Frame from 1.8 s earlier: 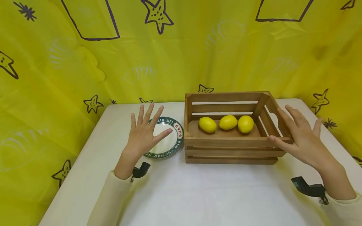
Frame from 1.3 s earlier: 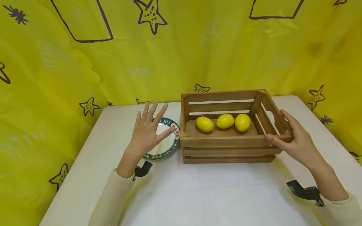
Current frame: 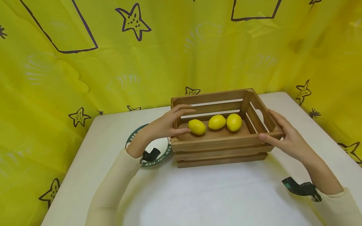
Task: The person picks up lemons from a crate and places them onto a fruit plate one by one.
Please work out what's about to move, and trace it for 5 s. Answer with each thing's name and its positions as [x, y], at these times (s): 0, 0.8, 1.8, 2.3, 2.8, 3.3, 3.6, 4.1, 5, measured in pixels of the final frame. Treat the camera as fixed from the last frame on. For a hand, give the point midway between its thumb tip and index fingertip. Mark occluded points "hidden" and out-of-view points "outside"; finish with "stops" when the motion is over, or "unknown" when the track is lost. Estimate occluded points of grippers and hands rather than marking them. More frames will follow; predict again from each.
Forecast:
yellow lemon: [197, 127] [197, 127] [197, 127] [198, 128] [197, 129] [195, 133] [195, 133] [197, 132] [204, 116]
left hand: [195, 122] [207, 123] [208, 124] [206, 129] [203, 130] [202, 134] [201, 134] [204, 134] [211, 119]

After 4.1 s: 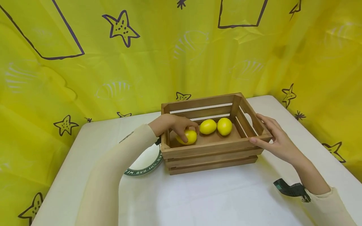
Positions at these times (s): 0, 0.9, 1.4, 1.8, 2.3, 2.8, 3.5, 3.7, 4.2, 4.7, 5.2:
yellow lemon: [188, 137] [194, 120] [189, 119] [183, 116] [166, 115] [147, 119] [147, 136] [150, 142] [152, 151] stops
left hand: [195, 138] [201, 123] [198, 120] [192, 115] [171, 113] [151, 118] [152, 135] [155, 140] [157, 150] [156, 148] [154, 145]

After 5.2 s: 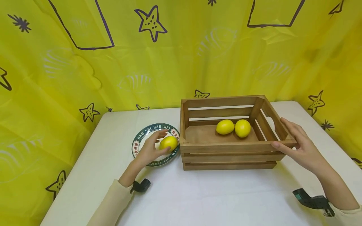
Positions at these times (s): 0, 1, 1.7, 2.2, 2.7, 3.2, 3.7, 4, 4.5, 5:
left hand: [172, 140] [179, 123] [205, 98] [229, 86] [246, 90] [256, 105] [252, 115] [244, 123] [236, 129] [232, 134]

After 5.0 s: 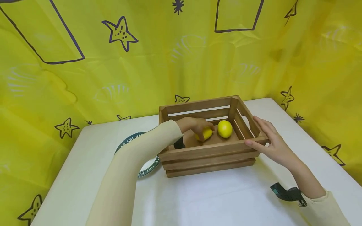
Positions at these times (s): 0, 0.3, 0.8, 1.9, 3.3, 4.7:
yellow lemon: [205, 133] [204, 134] [204, 132] [209, 124] [204, 91] [146, 104]
left hand: [212, 136] [211, 137] [212, 134] [218, 126] [214, 90] [154, 103]

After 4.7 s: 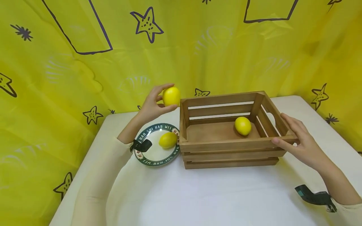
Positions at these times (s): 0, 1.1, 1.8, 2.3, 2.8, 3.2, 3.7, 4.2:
yellow lemon: [171, 97] [159, 128] stops
left hand: [177, 96] [165, 127] [164, 128] [163, 114] [172, 98] [190, 88] [217, 79] [241, 84]

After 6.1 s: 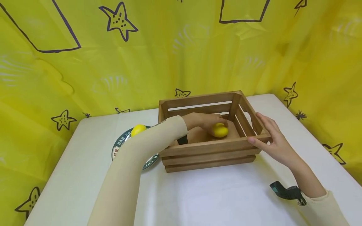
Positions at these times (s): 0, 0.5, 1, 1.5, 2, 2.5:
yellow lemon: [219, 130] [219, 131] [220, 128] [223, 119] [225, 110] [218, 94]
left hand: [225, 131] [225, 132] [225, 133] [229, 123] [232, 113] [226, 97]

